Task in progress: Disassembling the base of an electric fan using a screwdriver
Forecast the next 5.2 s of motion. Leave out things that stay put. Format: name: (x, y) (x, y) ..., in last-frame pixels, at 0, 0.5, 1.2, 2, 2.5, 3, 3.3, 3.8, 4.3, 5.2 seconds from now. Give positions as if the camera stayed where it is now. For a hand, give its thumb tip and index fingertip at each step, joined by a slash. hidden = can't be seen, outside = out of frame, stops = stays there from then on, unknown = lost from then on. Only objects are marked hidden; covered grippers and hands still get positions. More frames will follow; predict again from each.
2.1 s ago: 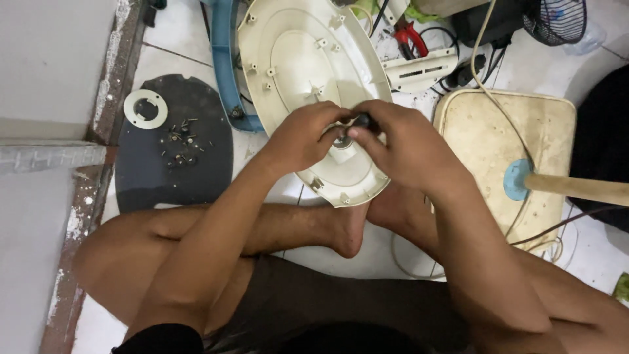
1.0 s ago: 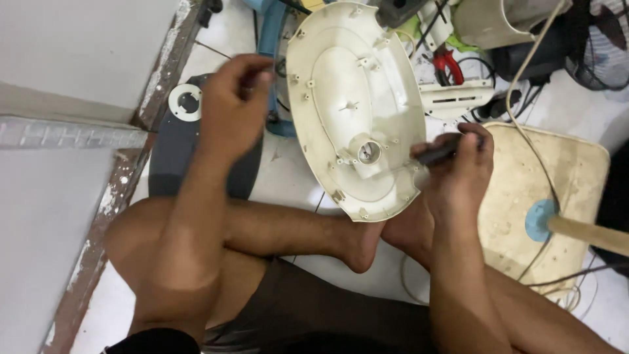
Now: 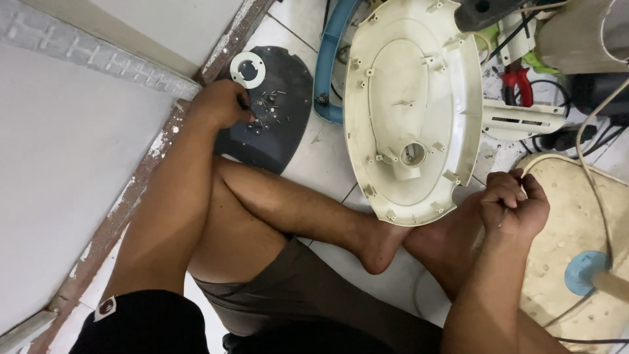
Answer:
black-handled screwdriver: (509, 199) (506, 202) (498, 193) (495, 191) (494, 191) (494, 188) (498, 191) (451, 144) (416, 98) (394, 56)
small metal screw: hidden hidden hidden hidden hidden hidden hidden (414, 134) (384, 99) (367, 66)
left hand: (251, 123)/(248, 110) (248, 108)/(253, 106) (274, 127)/(281, 120) (247, 119)/(253, 114) (247, 107)/(254, 102) (278, 113)/(279, 113) (315, 105)/(316, 100) (417, 141)/(415, 138) (380, 102)/(386, 104) (345, 55)/(369, 65)
right hand: (525, 178)/(522, 175) (517, 176)/(511, 170) (526, 176)/(514, 158) (522, 176)/(511, 158) (520, 173)/(510, 156) (517, 172)/(508, 154) (520, 172)/(516, 154) (417, 138)/(440, 119) (385, 102)/(393, 74) (373, 71)/(377, 35)

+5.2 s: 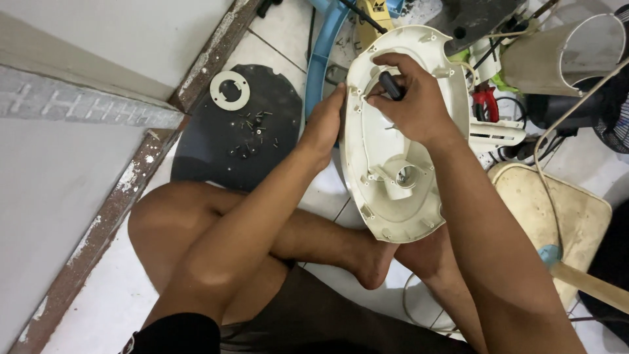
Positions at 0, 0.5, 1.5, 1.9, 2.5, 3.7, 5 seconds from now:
black-handled screwdriver: (391, 87) (389, 81) (401, 82) (446, 99) (421, 103) (396, 113) (400, 103)
left hand: (342, 84)/(363, 92) (343, 84)/(365, 94) (344, 84)/(364, 94) (346, 82)/(372, 85) (347, 82)/(373, 88) (364, 125)/(347, 87) (360, 127)/(357, 85)
right hand: (370, 100)/(375, 66) (368, 94)/(375, 70) (384, 85)/(390, 62) (458, 74)/(491, 69) (428, 88)/(452, 91) (392, 115)/(405, 116) (404, 91)/(441, 121)

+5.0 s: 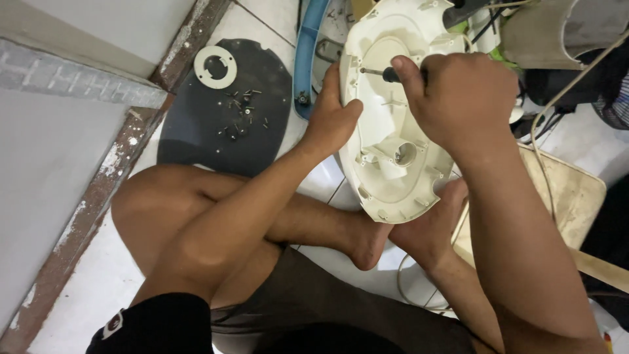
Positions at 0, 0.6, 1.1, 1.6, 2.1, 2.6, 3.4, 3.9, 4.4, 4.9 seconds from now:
black-handled screwdriver: (395, 75) (407, 59) (409, 58) (402, 76) (409, 70) (399, 76) (400, 74) (401, 75) (461, 152) (465, 195)
left hand: (353, 103)/(350, 58) (356, 103)/(352, 58) (355, 103)/(351, 55) (356, 103)/(351, 55) (355, 102)/(353, 56) (352, 103)/(355, 59) (354, 104)/(362, 62) (356, 103)/(357, 58) (265, 61)/(262, 57) (260, 121)/(256, 123)
right hand: (399, 61)/(438, 94) (389, 60)/(434, 37) (414, 47)/(439, 37) (405, 85)/(434, 89) (391, 68)/(448, 81) (406, 61)/(419, 62) (397, 76)/(399, 24) (401, 67)/(394, 69) (480, 153)/(495, 114) (498, 183)/(471, 167)

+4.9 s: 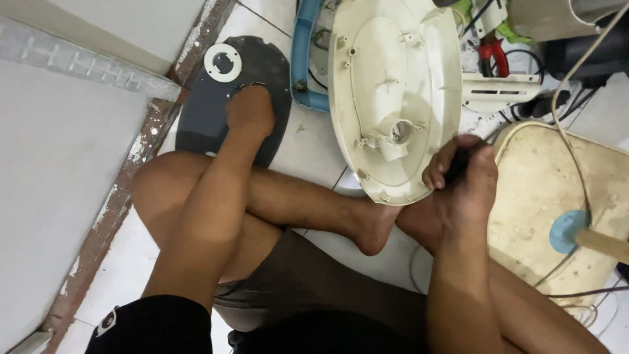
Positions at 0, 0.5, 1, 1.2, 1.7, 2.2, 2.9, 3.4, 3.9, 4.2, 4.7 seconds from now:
black-handled screwdriver: (457, 165) (436, 156) (410, 155) (411, 154) (416, 152) (404, 159) (400, 155) (398, 160) (401, 168) (385, 163) (378, 151)
small metal screw: hidden (345, 119) (387, 146) (389, 147) (387, 148) (381, 126) (378, 128) (379, 129) (379, 136) (367, 140) (362, 135)
left hand: (264, 110)/(261, 113) (341, 122)/(343, 111) (386, 148)/(387, 142) (387, 149)/(389, 143) (387, 142)/(386, 135) (374, 122)/(379, 116) (375, 123)/(379, 120) (380, 130)/(385, 126) (374, 128)/(379, 118) (336, 89)/(330, 76) (356, 76)/(345, 86)
right hand: (490, 150)/(462, 136) (404, 152)/(401, 152) (381, 149)/(387, 140) (384, 148)/(389, 142) (386, 147)/(392, 129) (400, 153)/(397, 146) (393, 146)/(391, 136) (392, 158)/(395, 125) (396, 162)/(396, 134) (387, 170)/(376, 152) (376, 156)/(366, 142)

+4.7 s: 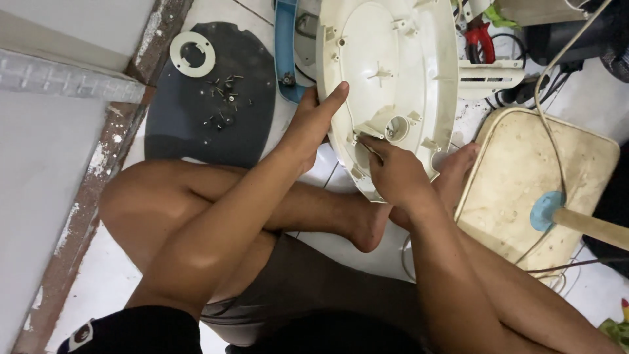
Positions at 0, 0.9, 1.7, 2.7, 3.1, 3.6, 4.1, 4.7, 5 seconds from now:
cream oval plastic fan base: (387, 84) (386, 85) (388, 82) (406, 83) (425, 52) (418, 60) (390, 95) (366, 85) (366, 84)
black-handled screwdriver: (371, 149) (366, 142) (377, 146) (401, 147) (431, 104) (416, 117) (373, 150) (359, 150) (357, 138)
small metal screw: (355, 133) (356, 134) (357, 135) hidden hidden hidden hidden hidden (325, 125)
left hand: (353, 74)/(335, 81) (349, 80)/(335, 83) (352, 117)/(324, 89) (383, 155)/(354, 124) (403, 134)/(374, 109) (395, 142)/(362, 114) (361, 175)/(335, 137) (343, 163)/(302, 113) (341, 162)/(304, 120)
right hand: (371, 155)/(358, 139) (380, 163)/(374, 153) (386, 150)/(384, 137) (399, 144)/(425, 138) (418, 106)/(428, 91) (434, 121)/(442, 107) (379, 162)/(373, 144) (353, 156)/(354, 140) (346, 136)/(364, 132)

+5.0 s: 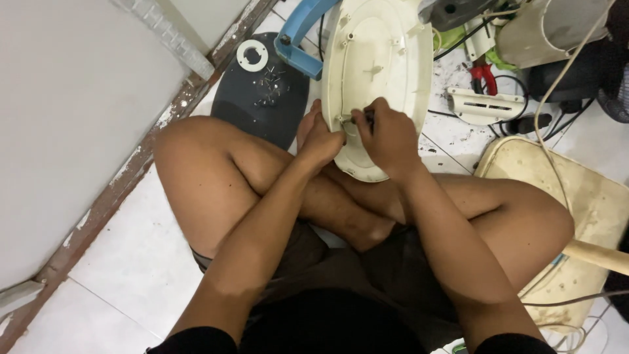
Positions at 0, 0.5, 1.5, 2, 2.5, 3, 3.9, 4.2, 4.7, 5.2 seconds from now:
black-handled screwdriver: (364, 117) (362, 121) (364, 118) (363, 117) (375, 122) (490, 84) (504, 77) (506, 75) (486, 85) (504, 82)
left hand: (349, 138)/(325, 107) (351, 134)/(322, 100) (349, 130)/(324, 103) (350, 128)/(323, 101) (339, 121)/(321, 109) (262, 61)/(261, 57) (275, 62)/(274, 60) (279, 92)/(282, 79) (286, 94)/(288, 84) (291, 87)/(290, 84)
right hand: (355, 112)/(370, 115) (369, 122)/(367, 119) (366, 123)/(364, 108) (359, 119)/(365, 114) (369, 125)/(374, 118) (500, 93)/(488, 76) (530, 81)/(517, 65) (524, 71)/(518, 39) (500, 83)/(482, 83) (528, 65)/(501, 76)

